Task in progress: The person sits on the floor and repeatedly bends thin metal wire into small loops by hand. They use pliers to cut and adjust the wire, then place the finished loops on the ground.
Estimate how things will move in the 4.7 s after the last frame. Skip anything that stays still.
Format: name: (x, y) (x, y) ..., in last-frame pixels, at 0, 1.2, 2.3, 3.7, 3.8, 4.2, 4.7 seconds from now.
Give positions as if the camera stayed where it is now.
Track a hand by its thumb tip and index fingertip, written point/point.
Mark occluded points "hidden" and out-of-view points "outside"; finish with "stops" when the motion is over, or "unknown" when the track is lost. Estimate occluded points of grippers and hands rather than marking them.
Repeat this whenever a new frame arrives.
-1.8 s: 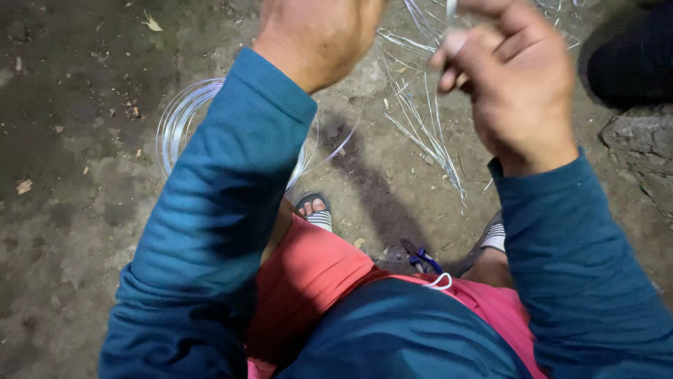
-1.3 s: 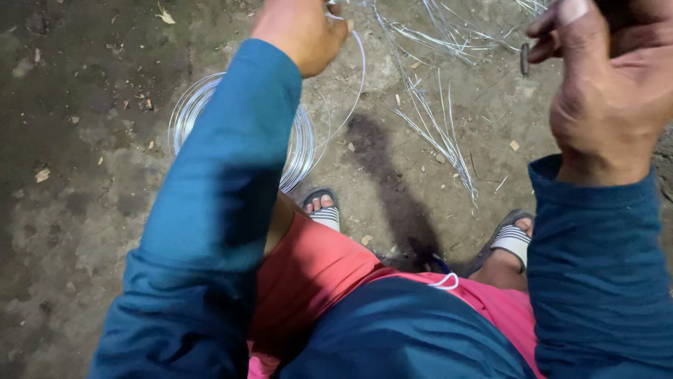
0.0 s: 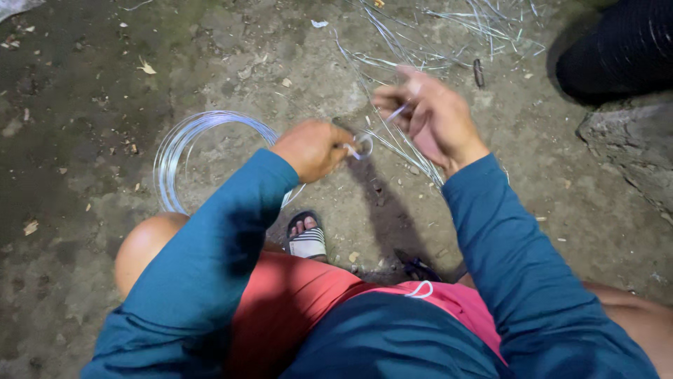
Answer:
bunch of thin wire strands: (381, 126) (510, 30) (515, 3) (427, 111) (430, 112) (430, 104) (399, 90)
left hand: (346, 152)/(348, 149) (405, 182)/(410, 179) (351, 32)/(368, 59) (409, 109)/(407, 99) (417, 119)/(416, 103) (418, 93)/(409, 93) (381, 84)/(383, 80)
right hand: (420, 88)/(406, 73) outside/(523, 3) (587, 83)/(554, 74) (453, 126)/(450, 98) (449, 123)/(445, 111) (453, 123)/(453, 115) (434, 145)/(438, 133)

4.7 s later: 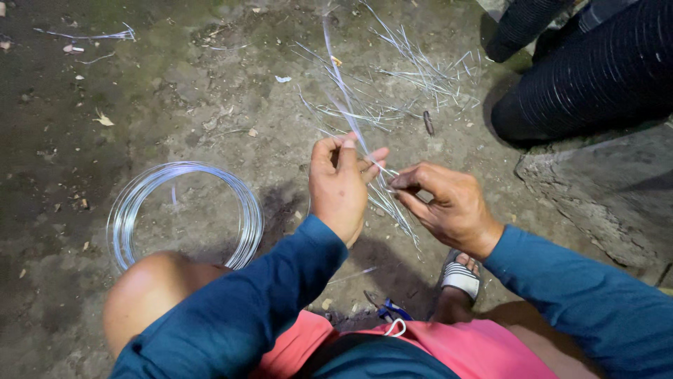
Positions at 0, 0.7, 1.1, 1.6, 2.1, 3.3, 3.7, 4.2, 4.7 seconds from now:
bunch of thin wire strands: (364, 147) (325, 132) (320, 128) (329, 132) (331, 129) (314, 139) (314, 142) (413, 175) (417, 203)
left hand: (348, 142)/(348, 139) (281, 82)/(292, 66) (263, 72)/(272, 53) (238, 63)/(242, 38) (236, 61)/(249, 43) (230, 85)/(240, 78) (234, 93)/(241, 84) (405, 173)/(383, 167) (417, 207)/(404, 212)
right hand: (399, 192)/(401, 183) (402, 197)/(402, 209) (413, 200)/(412, 213) (423, 199)/(420, 214) (433, 193)/(421, 188) (420, 195)/(414, 182) (424, 192)/(423, 183) (440, 189)/(441, 180) (446, 217)/(426, 196)

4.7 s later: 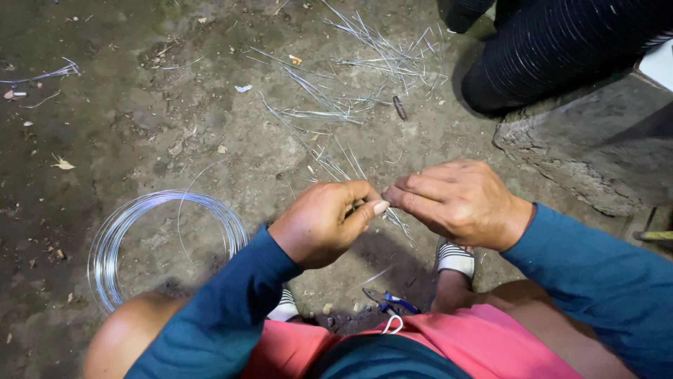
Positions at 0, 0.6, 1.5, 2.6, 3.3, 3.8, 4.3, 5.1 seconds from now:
bunch of thin wire strands: (383, 200) (394, 201) (378, 175) (380, 200) (381, 202) (390, 201) (385, 191) (383, 195)
left hand: (382, 204)/(372, 211) (387, 208)/(385, 206) (371, 187)/(369, 186) (373, 199)/(369, 194) (374, 199)/(376, 192) (383, 216)/(390, 206) (373, 199)/(371, 194) (375, 207)/(367, 206)
right hand: (414, 210)/(390, 192) (426, 207)/(412, 190) (409, 192)/(398, 174) (409, 222)/(395, 213) (402, 216)/(389, 215) (397, 184)/(392, 187) (412, 200)/(401, 196) (405, 198)/(398, 196)

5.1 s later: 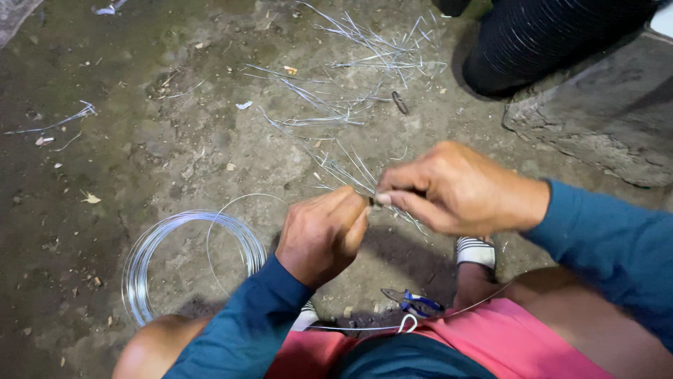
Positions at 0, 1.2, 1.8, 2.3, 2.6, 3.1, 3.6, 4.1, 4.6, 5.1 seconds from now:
blue-handled pliers: (410, 301) (410, 301) (410, 301) (410, 301) (404, 298) (366, 273) (323, 224) (329, 203) (337, 206) (381, 155)
bunch of thin wire strands: (372, 201) (357, 194) (339, 179) (323, 166) (314, 159) (303, 161) (296, 158) (309, 170) (316, 173) (318, 197)
left hand: (365, 214)/(357, 214) (355, 174)/(358, 178) (263, 154)/(268, 155) (278, 160)/(273, 174) (309, 171)/(307, 164) (297, 171)/(297, 170) (287, 166)/(289, 165) (301, 176)/(300, 172) (307, 181)/(305, 175) (329, 204)/(325, 193)
right hand: (394, 203)/(388, 200) (378, 200)/(373, 200) (414, 182)/(418, 176) (442, 308)/(446, 302) (417, 314)/(416, 297) (399, 288)/(391, 287) (350, 233)/(335, 249) (350, 207)/(336, 229) (349, 209)/(342, 231) (367, 183)/(383, 189)

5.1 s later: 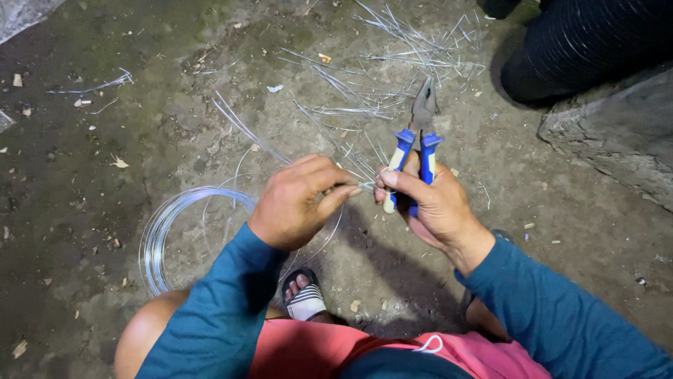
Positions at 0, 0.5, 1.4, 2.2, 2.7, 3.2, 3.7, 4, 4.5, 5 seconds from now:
blue-handled pliers: (417, 142) (478, 117) (362, 210) (373, 182) (355, 192) (357, 189) (356, 192) (357, 193) (358, 195) (364, 194)
bunch of thin wire strands: (342, 183) (330, 112) (322, 95) (339, 101) (404, 71) (417, 78) (421, 89) (416, 87) (394, 75) (394, 76)
left hand: (352, 191)/(349, 180) (289, 147)/(288, 123) (353, 163)/(356, 159) (336, 151)/(334, 143) (336, 166)/(333, 150) (332, 177)/(336, 150) (333, 176)/(335, 156) (333, 176)/(335, 159) (334, 164)/(334, 157) (339, 163)/(340, 161)
right hand: (392, 176)/(407, 184) (431, 154)/(444, 156) (375, 202)/(390, 205) (387, 190)/(390, 190) (378, 200)/(384, 198) (378, 199)/(387, 199) (376, 202)/(385, 197) (377, 203)/(385, 195) (378, 203)/(385, 196) (378, 199)/(381, 190)

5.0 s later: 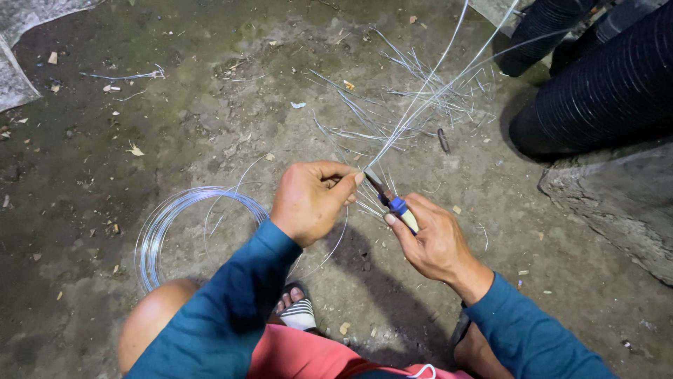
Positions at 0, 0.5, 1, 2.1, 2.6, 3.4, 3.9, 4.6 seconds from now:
bunch of thin wire strands: (419, 108) (422, 107) (424, 103) (416, 113) (419, 118) (430, 114) (417, 124) (404, 137)
left hand: (359, 178)/(358, 178) (358, 179)/(362, 182) (356, 180)/(363, 181) (355, 182)/(365, 190) (356, 182)/(365, 191) (364, 176)/(362, 173) stops

